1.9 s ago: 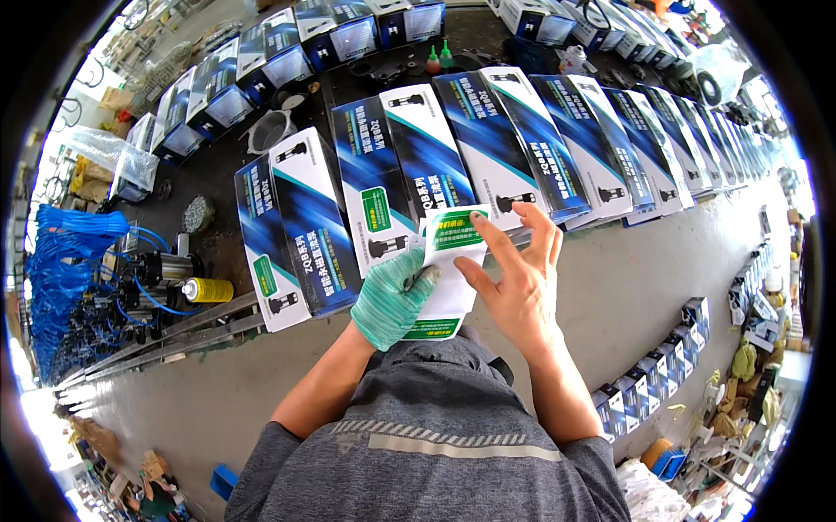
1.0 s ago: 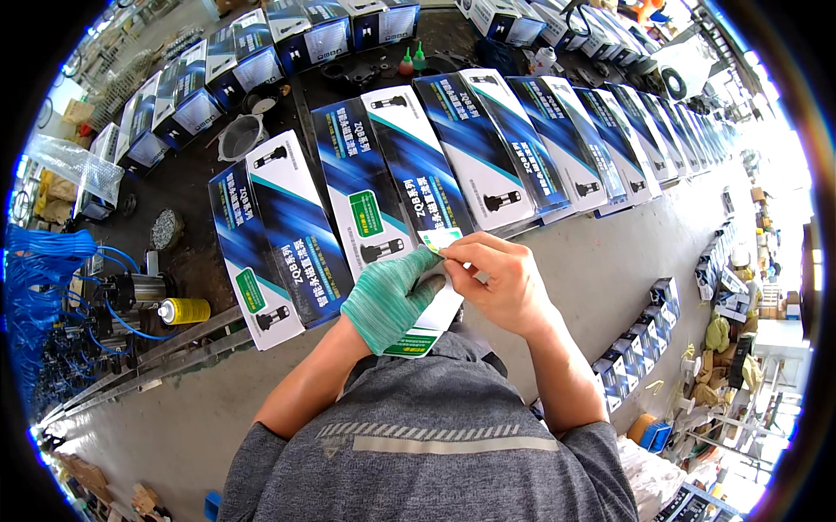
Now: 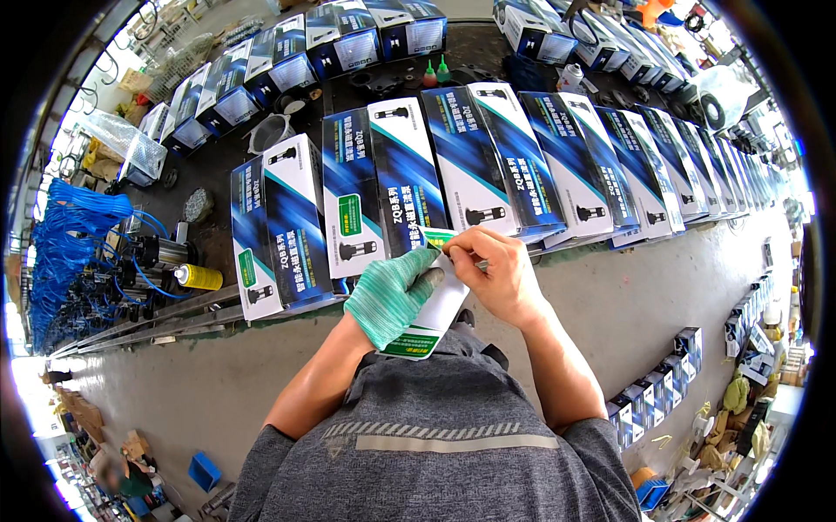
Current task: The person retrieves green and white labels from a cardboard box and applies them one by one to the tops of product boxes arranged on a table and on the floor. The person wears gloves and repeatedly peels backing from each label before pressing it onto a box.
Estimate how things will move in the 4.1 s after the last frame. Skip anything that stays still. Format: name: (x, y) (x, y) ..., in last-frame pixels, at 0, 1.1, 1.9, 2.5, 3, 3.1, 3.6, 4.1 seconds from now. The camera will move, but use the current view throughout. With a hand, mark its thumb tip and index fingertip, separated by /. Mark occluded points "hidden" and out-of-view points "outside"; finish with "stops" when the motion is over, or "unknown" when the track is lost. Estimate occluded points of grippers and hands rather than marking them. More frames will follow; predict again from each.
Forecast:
stack of green label sheets: (418, 320) (415, 319) (396, 287) (403, 304) (407, 256) (406, 236) (435, 240) (439, 243)
white label backing sheet: (441, 290) (419, 265) (428, 275) (466, 294) (463, 299) (457, 294) (454, 304) (457, 310)
green and white label: (439, 239) (422, 223) (424, 246) (433, 290) (430, 273) (428, 267) (432, 268) hidden
left hand: (434, 275)/(435, 252) (397, 256)/(405, 237) (389, 246)/(396, 240) (421, 269)/(421, 259) (421, 255)/(415, 241) (419, 258)/(414, 243) (441, 278)/(435, 254) (442, 278)/(441, 257)
right hand: (455, 259)/(454, 248) (452, 242)/(450, 234) (455, 257)/(458, 225) (445, 263)/(426, 236) (453, 261)/(446, 265) (455, 259)/(451, 262) (446, 265)/(452, 259) (450, 267)/(453, 261)

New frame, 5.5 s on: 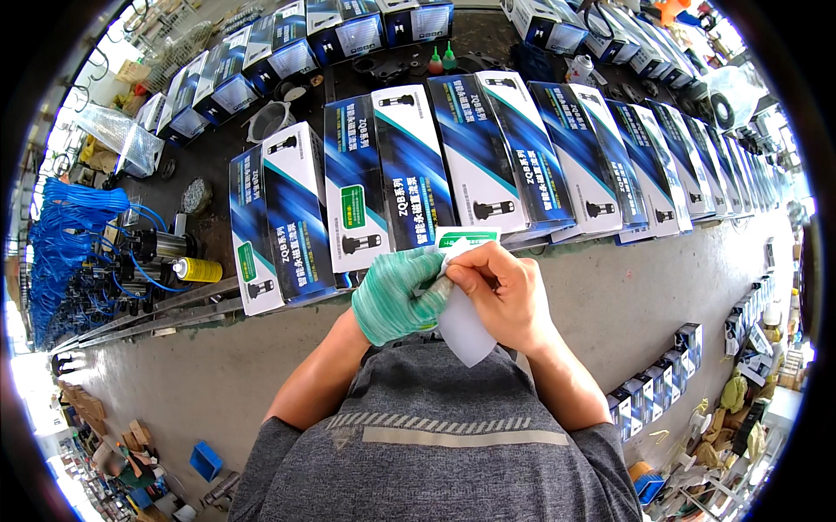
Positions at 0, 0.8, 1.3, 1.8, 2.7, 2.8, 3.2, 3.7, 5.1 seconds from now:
stack of green label sheets: (457, 243) (458, 250) (456, 233) (438, 290) (448, 296) (448, 299) (441, 309) (438, 306) (390, 308)
white label backing sheet: (465, 316) (465, 325) (471, 321) (524, 299) (458, 211) (452, 215) (423, 231) (423, 237) (349, 264)
green and white label: hidden hidden hidden hidden (459, 256) (462, 264) (452, 275) (455, 284) (481, 172)
left hand: (447, 281)/(452, 264) (444, 277)/(457, 269) (453, 280)/(457, 245) (446, 282)/(457, 264) (419, 228)/(438, 223) (415, 225)/(439, 219) (433, 239)/(428, 218) (438, 263)/(427, 234) (343, 266)/(336, 250)
right hand: (453, 273)/(461, 265) (460, 277)/(466, 275) (468, 269)/(470, 267) (478, 291)/(473, 279) (487, 265)/(491, 226) (490, 269)/(485, 234) (481, 264)/(474, 239) (479, 271)/(480, 261) (476, 166)/(465, 161)

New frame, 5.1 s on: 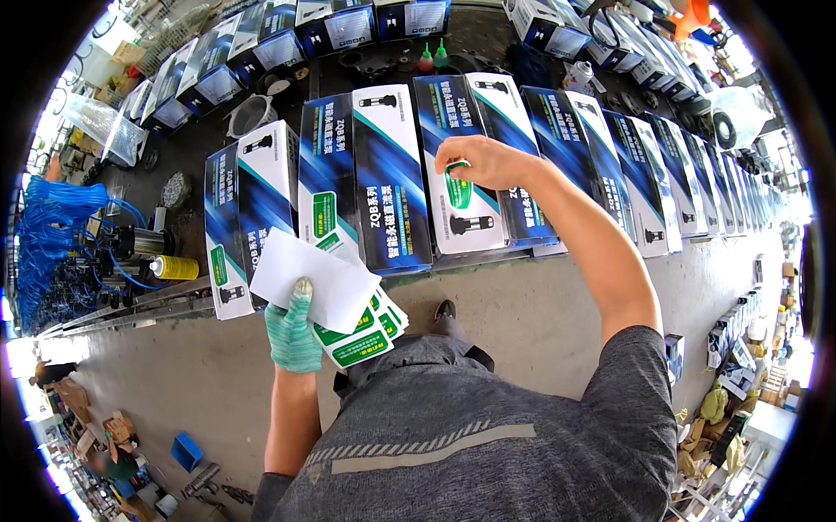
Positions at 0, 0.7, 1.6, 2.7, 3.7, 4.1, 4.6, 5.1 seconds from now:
stack of green label sheets: (355, 326) (353, 314) (393, 296) (557, 278) (498, 302) (513, 305) (535, 311) (536, 318)
white label backing sheet: (315, 279) (315, 267) (531, 241) hidden hidden hidden hidden hidden
white label backing sheet: hidden hidden hidden (604, 264) (557, 297) (567, 300) (586, 300) (591, 300)
green and white label: hidden hidden hidden (611, 231) (592, 291) (598, 291) (612, 292) (616, 289)
green and white label: hidden hidden hidden (603, 268) (556, 300) (569, 305) (589, 306) (594, 305)
green and white label: hidden hidden hidden (594, 301) (516, 302) (533, 308) (556, 312) (564, 315)
left hand: (307, 283)/(303, 263) (308, 270)/(308, 253) (375, 267)/(386, 248) (555, 271)/(534, 217) (556, 280)/(547, 264) (571, 287)/(566, 266) (587, 286)/(576, 268) (591, 286)/(577, 266)
right hand: (454, 177)/(443, 171) (469, 189)/(460, 190) (511, 267)/(518, 261) (615, 292)/(596, 291) (595, 279)/(572, 260) (600, 280)/(586, 269) (615, 277)/(607, 274) (618, 273)/(607, 269)

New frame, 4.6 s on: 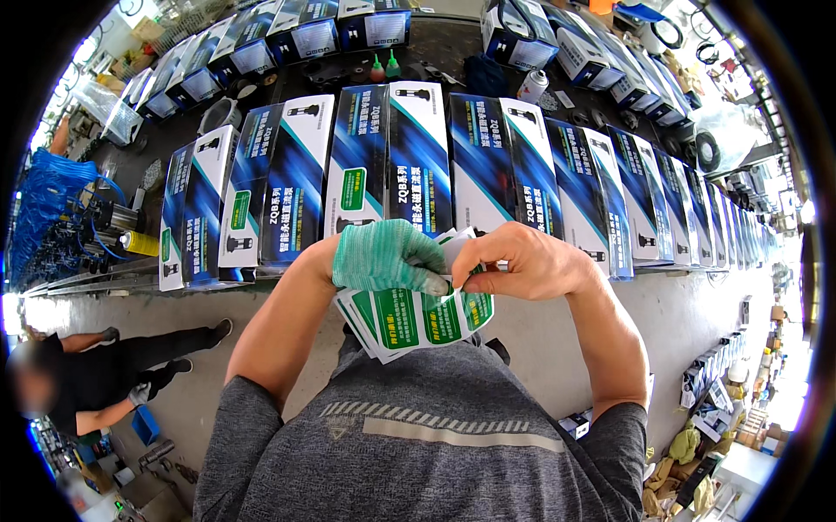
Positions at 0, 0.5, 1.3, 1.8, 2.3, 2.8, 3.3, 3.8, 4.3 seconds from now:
stack of green label sheets: (379, 313) (381, 321) (379, 317) (352, 298) (362, 326) (368, 314) (384, 270) (447, 281) (483, 298)
white label backing sheet: (438, 311) (445, 311) (437, 295) (375, 297) (383, 317) (393, 308) (413, 263) (486, 247) (523, 304)
green and white label: (477, 307) (484, 304) (479, 294) (491, 203) (479, 194) stops
green and white label: (440, 317) (449, 318) (436, 299) (378, 300) (384, 322) (395, 313) (414, 263) (486, 251) (521, 308)
green and white label: (396, 317) (406, 322) (398, 311) (355, 331) (370, 355) (377, 345) (396, 301) (473, 283) (535, 339)
left hand: (441, 295)/(443, 276) (448, 296)/(446, 275) (428, 274)/(425, 266) (356, 282)/(358, 280) (360, 310)/(361, 306) (369, 300)/(369, 294) (393, 249)/(391, 248) (453, 227)/(458, 226) (506, 271)/(500, 269)
right hand: (473, 287)/(460, 282) (478, 283)/(459, 277) (476, 267)/(475, 269) (494, 192)/(483, 186) (483, 196)/(471, 188) (480, 201)/(473, 200) (493, 136)/(484, 134) (507, 269)/(519, 240) (543, 313)/(546, 280)

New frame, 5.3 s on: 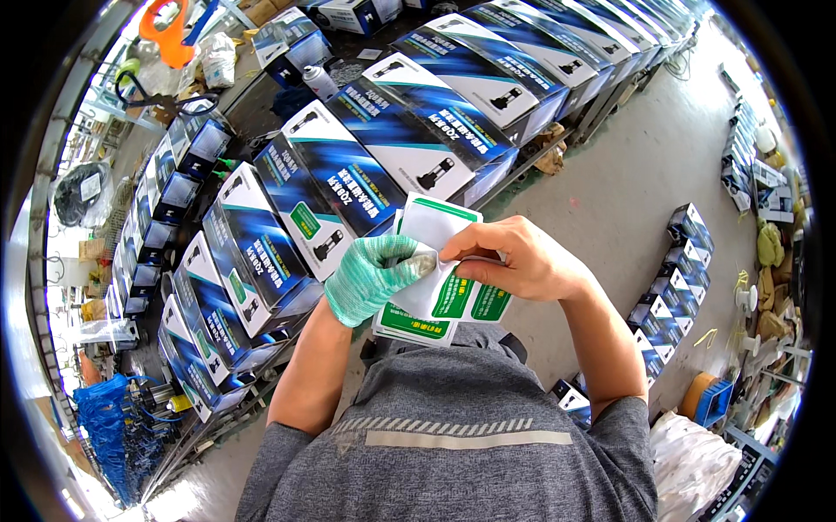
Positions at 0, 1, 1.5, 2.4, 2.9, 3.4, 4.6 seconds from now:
stack of green label sheets: (422, 268) (444, 217) (438, 201) (418, 194) (342, 211) (320, 216) (332, 196)
white label backing sheet: (451, 287) (459, 256) (441, 251) (422, 237) (361, 228) (340, 237) (349, 218)
green and white label: (453, 292) (457, 255) (436, 250) (420, 239) (420, 105) (414, 150) (408, 157)
green and white label: (491, 301) (497, 287) (478, 274) (458, 263) (391, 226) (370, 231) (382, 213)
left hand: (428, 266)/(429, 257) (440, 208)/(447, 203) (431, 217)/(438, 206) (412, 195)/(420, 192) (334, 207)/(337, 204) (309, 219)/(313, 217) (321, 198)/(327, 194)
right hand: (466, 274)/(450, 257) (472, 235)/(454, 203) (450, 226)/(434, 208) (434, 221)/(426, 212) (448, 107)/(449, 97) (422, 150)/(433, 146) (378, 104)/(378, 119)

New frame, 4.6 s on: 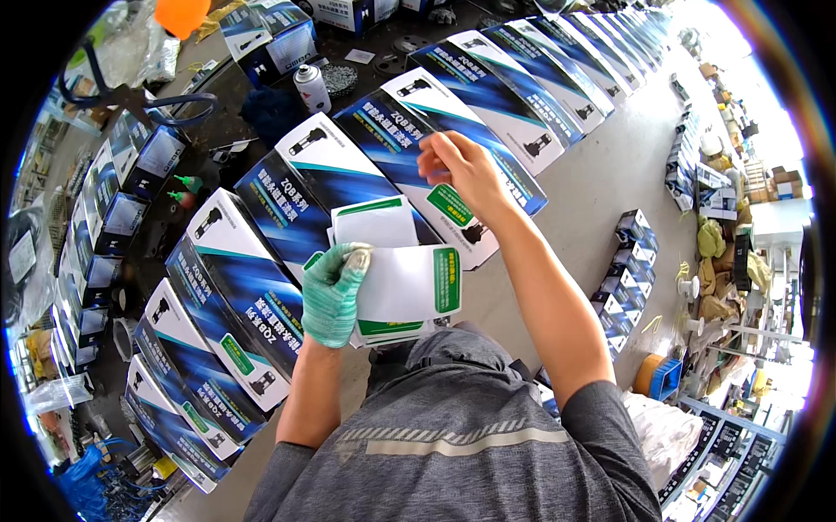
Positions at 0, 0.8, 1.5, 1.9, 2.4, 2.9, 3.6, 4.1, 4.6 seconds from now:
stack of green label sheets: (379, 254) (587, 380) (606, 463) (604, 453) (597, 434) (553, 440) (553, 442) (543, 445) (548, 449)
white label backing sheet: (405, 283) (572, 420) (599, 482) (604, 476) (582, 445) (542, 451) (541, 456) (534, 457) (536, 466)
green and white label: (447, 279) (544, 423) (570, 481) (582, 473) (521, 493) (479, 478) (473, 471) (510, 478) (510, 477)
left hand: (368, 257)/(369, 250) (583, 387)/(583, 380) (609, 465)/(606, 459) (608, 454)/(605, 451) (600, 434)/(599, 431) (558, 442)/(556, 437) (557, 446)/(554, 440) (547, 447)/(544, 442) (551, 448)/(549, 446)
right hand: (438, 144)/(424, 156) (585, 437)/(597, 418) (596, 502)/(603, 497) (605, 495)/(611, 496) (533, 499)/(528, 501) (488, 480)/(485, 483) (485, 476)/(482, 477) (527, 481)/(525, 476) (536, 469)/(531, 467)

